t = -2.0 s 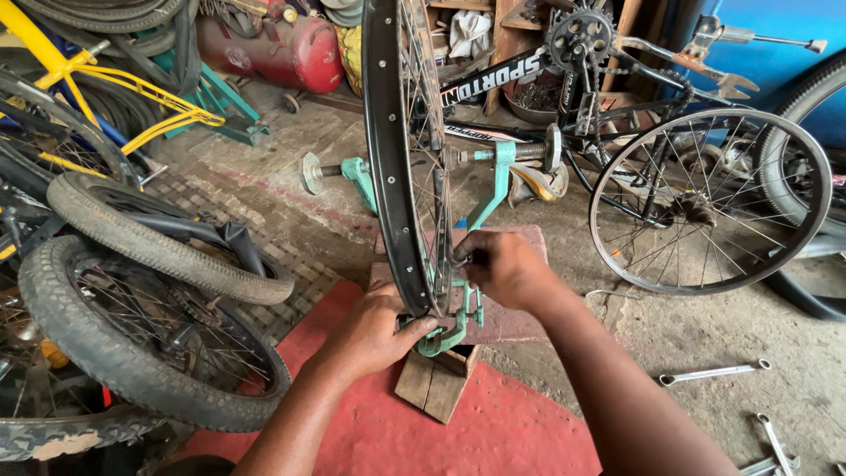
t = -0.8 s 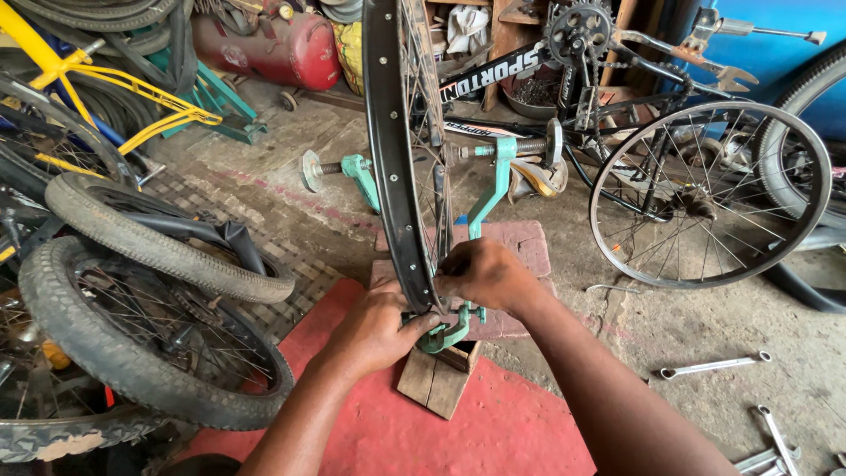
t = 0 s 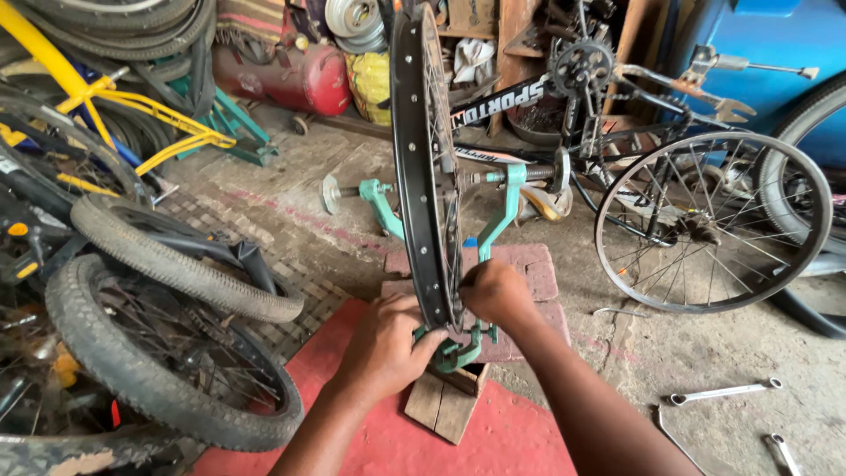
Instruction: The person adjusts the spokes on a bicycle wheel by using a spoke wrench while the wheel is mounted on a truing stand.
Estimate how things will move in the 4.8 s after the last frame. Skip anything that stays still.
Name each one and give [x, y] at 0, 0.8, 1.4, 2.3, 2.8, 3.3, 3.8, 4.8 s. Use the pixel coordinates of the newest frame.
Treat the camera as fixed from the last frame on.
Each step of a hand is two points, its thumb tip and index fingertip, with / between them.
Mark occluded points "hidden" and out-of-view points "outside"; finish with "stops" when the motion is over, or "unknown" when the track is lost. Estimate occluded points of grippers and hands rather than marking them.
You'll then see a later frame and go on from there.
black spoked bicycle wheel: [427, 175] [423, 174] [425, 174] [422, 178] [425, 176] [426, 175] [419, 184] [409, 175]
left hand: [441, 335]/[441, 328] [437, 347]/[433, 327] [434, 319]/[420, 326] [430, 321]/[414, 332] [433, 321]/[418, 330] [433, 322]/[417, 332] [427, 321]/[413, 332] [412, 248]/[403, 257]
right hand: [463, 292]/[462, 288] [454, 293]/[454, 290] [464, 302]/[477, 290] [465, 308]/[461, 303] [460, 299]/[469, 288] [465, 309]/[469, 293] [458, 299]/[457, 295] [494, 321]/[500, 311]

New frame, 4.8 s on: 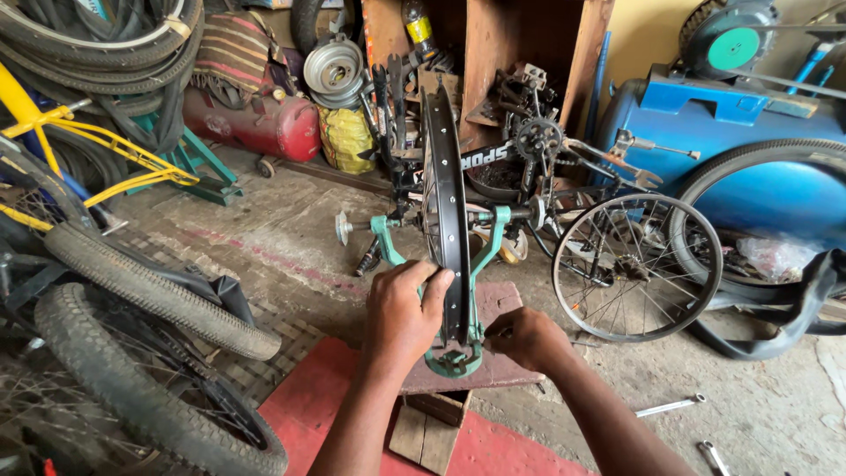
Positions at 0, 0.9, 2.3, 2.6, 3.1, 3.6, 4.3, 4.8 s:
left hand: [448, 272]/[436, 280] [439, 376]/[411, 334] [471, 383]/[458, 347] [467, 386]/[460, 350] [482, 395]/[476, 358] [474, 390]/[458, 346] [472, 390]/[467, 357] [473, 391]/[474, 359]
right hand: [489, 345]/[491, 337] [486, 343]/[487, 336] [471, 319]/[467, 302] [471, 325]/[457, 312] [459, 333]/[454, 324] [460, 338]/[449, 327] [463, 310]/[456, 304] [460, 315]/[464, 311]

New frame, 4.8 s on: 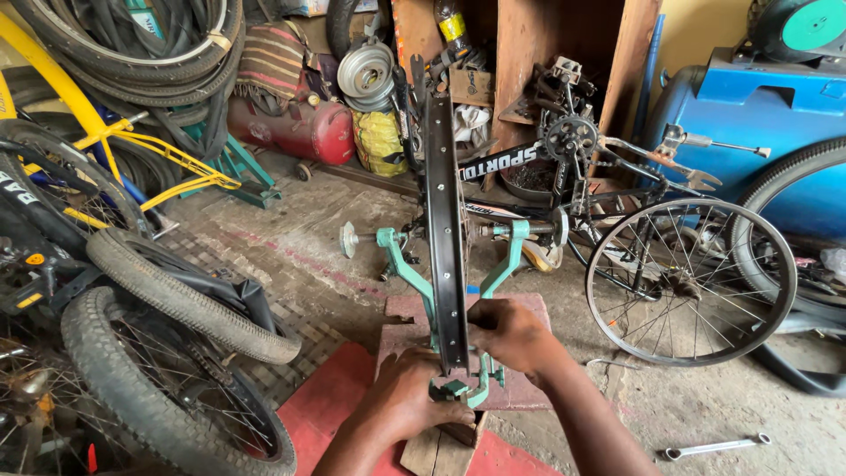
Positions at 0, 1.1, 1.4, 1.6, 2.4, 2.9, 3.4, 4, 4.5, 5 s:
black spoked bicycle wheel: [447, 231] [454, 231] [457, 224] [458, 227] [459, 226] [457, 230] [459, 228] [460, 226] [456, 224] [466, 226]
small metal spoke wrench: hidden hidden hidden hidden hidden hidden hidden [504, 331] [507, 376] hidden
left hand: [469, 421]/[473, 384] [469, 429]/[465, 381] [470, 435]/[470, 385] [469, 431]/[462, 372] [467, 434]/[459, 383] [470, 429]/[461, 375] [467, 431]/[463, 387] [472, 435]/[455, 371] [449, 292]/[432, 289] [446, 406]/[420, 338]
right hand: [465, 332]/[472, 326] [472, 327]/[468, 315] [484, 326]/[482, 333] [487, 326]/[484, 324] [484, 340]/[469, 320] [449, 323]/[471, 328] [472, 333]/[475, 331] [503, 318]/[500, 312] [501, 366]/[504, 362] [504, 367]/[509, 363]

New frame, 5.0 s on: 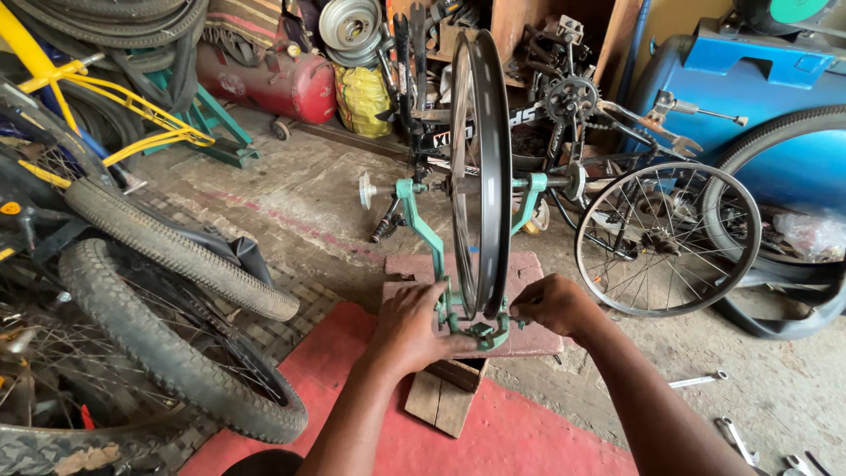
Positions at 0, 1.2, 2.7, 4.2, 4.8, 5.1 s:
small metal spoke wrench: hidden hidden [531, 280] [494, 283] [497, 269] [489, 291]
left hand: [469, 343]/[440, 284] [460, 338]/[437, 311] [497, 359]/[475, 305] [496, 356]/[475, 298] [497, 355]/[477, 293] [491, 359]/[469, 304]
right hand: [514, 311]/[517, 308] [514, 311]/[514, 308] [519, 281]/[512, 267] [479, 295]/[475, 285] [480, 283]/[470, 269] [480, 294]/[469, 285]

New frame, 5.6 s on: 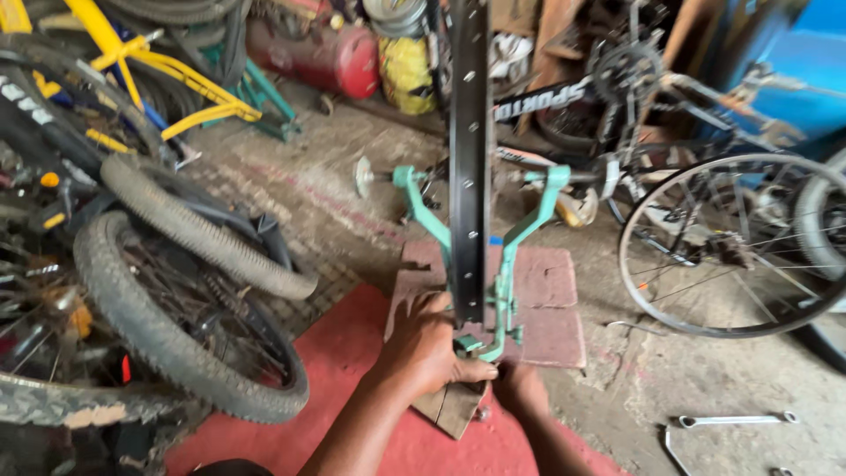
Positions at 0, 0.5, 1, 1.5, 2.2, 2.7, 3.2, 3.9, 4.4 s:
small metal spoke wrench: [482, 414] [504, 377] [524, 341] [544, 307] [504, 287] [496, 306] [499, 311] [498, 310] [514, 285]
left hand: [491, 376]/[475, 310] [495, 389]/[475, 331] [489, 378]/[476, 310] [492, 380]/[476, 304] [481, 375]/[475, 311] [488, 376]/[472, 301] [488, 376]/[471, 303] [491, 378]/[473, 303] [502, 369]/[487, 313]
right hand: [492, 372]/[498, 371] [500, 429]/[499, 416] [516, 430]/[522, 425] [557, 311]/[548, 305] [508, 293]/[500, 265] [495, 297]/[487, 282] [486, 293]/[485, 286] [485, 294]/[485, 283] [509, 266]/[504, 257]

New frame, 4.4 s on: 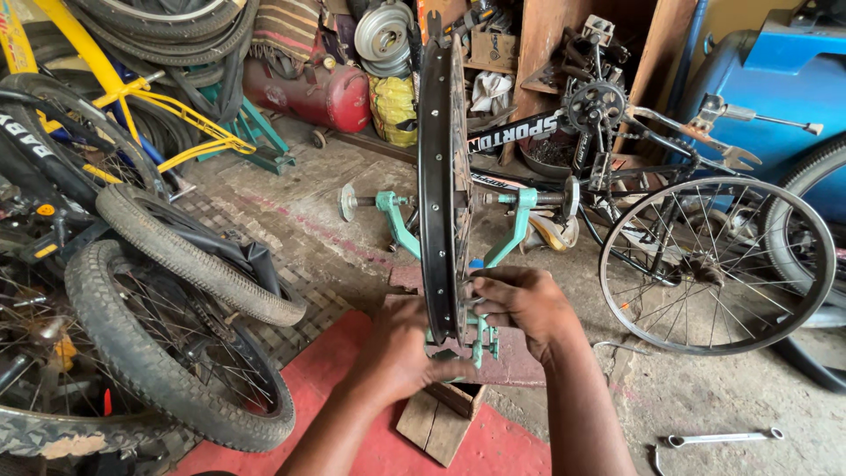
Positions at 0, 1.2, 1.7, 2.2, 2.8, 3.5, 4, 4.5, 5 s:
black spoked bicycle wheel: [444, 192] [444, 190] [443, 197] [455, 192] [461, 191] [459, 193] [458, 195] [471, 188] [484, 179]
small metal spoke wrench: [471, 294] hidden [472, 325] [484, 319] hidden hidden hidden hidden hidden
mint green truing stand: [465, 282] [465, 282] [465, 282] [465, 282] [465, 282] [465, 282] [463, 284] [470, 278] [481, 272]
left hand: [475, 383]/[461, 329] [446, 338]/[436, 339] [440, 344]/[434, 337] [446, 405]/[435, 332] [451, 383]/[442, 336] [454, 387]/[440, 345] [455, 385]/[442, 340] [422, 347]/[442, 318] [437, 330]/[455, 313]
right hand: [481, 284]/[478, 276] [470, 302]/[471, 301] [466, 304]/[461, 290] [482, 310]/[480, 298] [479, 317]/[477, 313] [463, 314]/[471, 311] [501, 293]/[499, 283] [483, 321]/[481, 324] [486, 324]/[492, 317]

